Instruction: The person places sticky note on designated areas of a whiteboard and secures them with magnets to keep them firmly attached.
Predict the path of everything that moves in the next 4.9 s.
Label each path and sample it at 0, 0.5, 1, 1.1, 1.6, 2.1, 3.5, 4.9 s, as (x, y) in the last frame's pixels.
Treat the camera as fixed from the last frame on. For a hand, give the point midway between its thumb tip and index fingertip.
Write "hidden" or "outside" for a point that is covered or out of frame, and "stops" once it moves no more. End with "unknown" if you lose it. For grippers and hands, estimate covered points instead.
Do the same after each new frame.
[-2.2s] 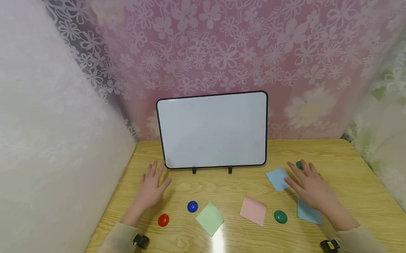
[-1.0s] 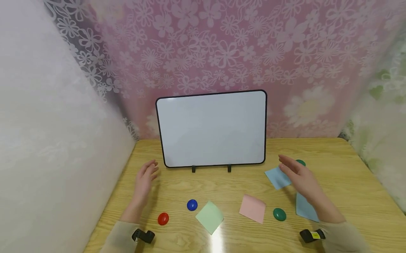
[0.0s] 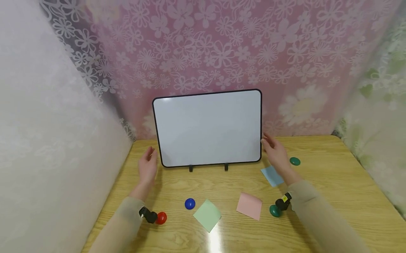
left hand: (158, 148) (165, 148) (165, 148) (166, 148) (167, 148) (169, 147) (170, 147) (187, 175)
right hand: (267, 135) (263, 136) (263, 138) (264, 138) (266, 142) (269, 143) (275, 148) (268, 173)

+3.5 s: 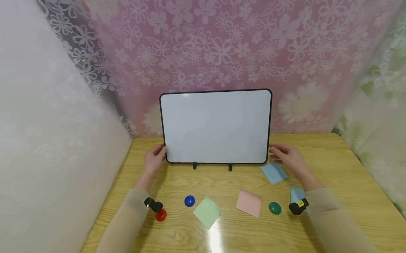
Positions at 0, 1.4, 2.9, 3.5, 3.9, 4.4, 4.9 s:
left hand: (170, 145) (187, 173) (196, 200) stops
right hand: (275, 146) (268, 171) (259, 195) stops

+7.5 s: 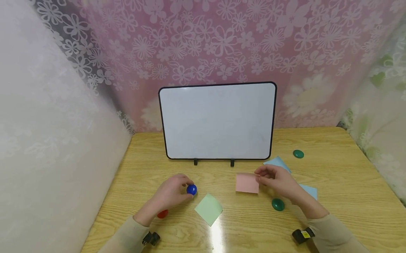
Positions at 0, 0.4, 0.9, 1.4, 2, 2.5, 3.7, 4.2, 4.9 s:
blue round magnet: (192, 190) (192, 189) (191, 184) (193, 171) (193, 150) (192, 133) (182, 104) (181, 101) (180, 99)
pink sticky note: (247, 183) (245, 182) (240, 175) (230, 159) (219, 136) (209, 124) (188, 109) stops
left hand: (198, 191) (198, 190) (198, 185) (199, 172) (200, 152) (198, 134) (187, 103) (187, 100) (185, 98)
right hand: (259, 175) (256, 174) (252, 168) (243, 152) (233, 131) (223, 120) (197, 104) stops

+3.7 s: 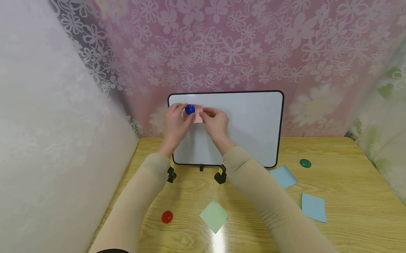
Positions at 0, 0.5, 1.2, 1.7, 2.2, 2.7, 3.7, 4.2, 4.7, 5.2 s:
left hand: (195, 109) (195, 106) (194, 104) (195, 105) (195, 105) (195, 105) (197, 112) (196, 124) (193, 154) (189, 177)
right hand: (205, 110) (203, 110) (204, 109) (204, 109) (204, 109) (205, 110) (219, 124) (232, 141) (251, 159) (270, 168)

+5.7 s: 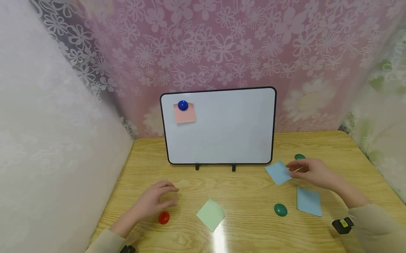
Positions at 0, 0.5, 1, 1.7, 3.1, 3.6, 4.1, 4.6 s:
left hand: (182, 197) (179, 211) (178, 218) (176, 221) (172, 221) stops
right hand: (291, 171) (314, 179) (318, 187) (317, 191) stops

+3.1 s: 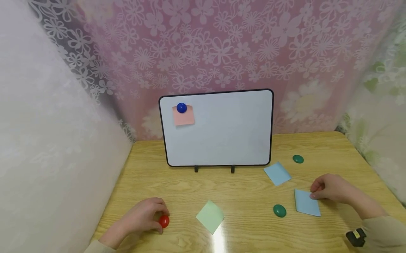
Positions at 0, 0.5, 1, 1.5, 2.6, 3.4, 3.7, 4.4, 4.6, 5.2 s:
red round magnet: (164, 221) (165, 220) (165, 220) (164, 220) (165, 220) (165, 220) (165, 219) (167, 216) (167, 216) (169, 212)
light blue sticky note: (307, 202) (307, 203) (306, 202) (306, 201) (307, 200) (307, 193) (307, 190) (308, 179) (308, 177) (307, 171)
left hand: (171, 223) (171, 222) (171, 223) (171, 222) (171, 223) (172, 222) (172, 221) (174, 219) (174, 218) (176, 214)
right hand: (314, 193) (315, 193) (315, 193) (315, 193) (314, 191) (318, 188) (319, 185) (320, 180) (321, 177) (315, 176)

